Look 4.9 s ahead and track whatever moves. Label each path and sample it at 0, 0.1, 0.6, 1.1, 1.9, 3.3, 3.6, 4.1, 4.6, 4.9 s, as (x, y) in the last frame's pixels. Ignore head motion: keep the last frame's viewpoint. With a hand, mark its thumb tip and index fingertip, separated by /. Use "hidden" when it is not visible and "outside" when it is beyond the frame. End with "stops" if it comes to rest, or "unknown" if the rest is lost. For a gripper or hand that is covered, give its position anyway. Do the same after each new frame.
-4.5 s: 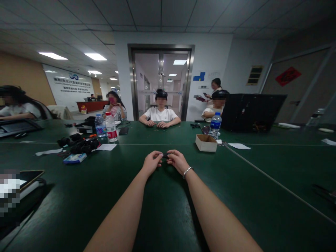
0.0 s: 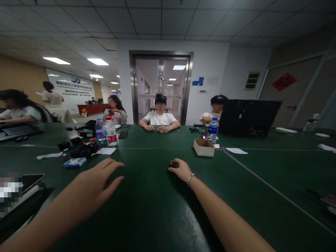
small black clip-like gadget: (173, 164) (167, 161) (164, 158) stops
left hand: (131, 176)/(134, 164) (148, 167)/(150, 154) (162, 156)/(163, 154) (161, 154)/(160, 154) (161, 154)/(160, 156) (163, 156)/(161, 153) (158, 151)/(159, 156) (161, 155)/(160, 155) stops
right hand: (170, 169)/(172, 166) (165, 166)/(166, 163) (163, 161)/(163, 158) (164, 161)/(162, 156) (164, 159)/(164, 154) (164, 155)/(164, 155) stops

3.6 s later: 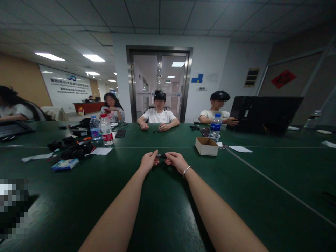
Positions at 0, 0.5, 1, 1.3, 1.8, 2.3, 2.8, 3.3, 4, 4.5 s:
left hand: (158, 151)/(159, 156) (161, 155)/(160, 155) (160, 155)/(159, 153) (162, 156)/(160, 153) (159, 153)/(159, 154) (161, 159)/(161, 153) (161, 154)/(159, 151) (160, 153)/(161, 153) (161, 154)/(160, 157) (161, 155)/(161, 154)

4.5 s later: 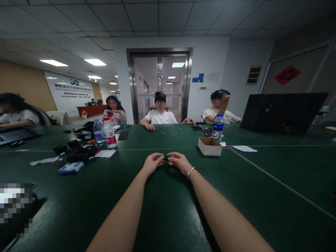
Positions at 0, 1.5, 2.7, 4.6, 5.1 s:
small black clip-like gadget: (166, 158) (165, 158) (168, 163) hidden (130, 181)
right hand: (168, 159)/(168, 155) (168, 161)/(168, 155) (167, 168)/(166, 163) unknown

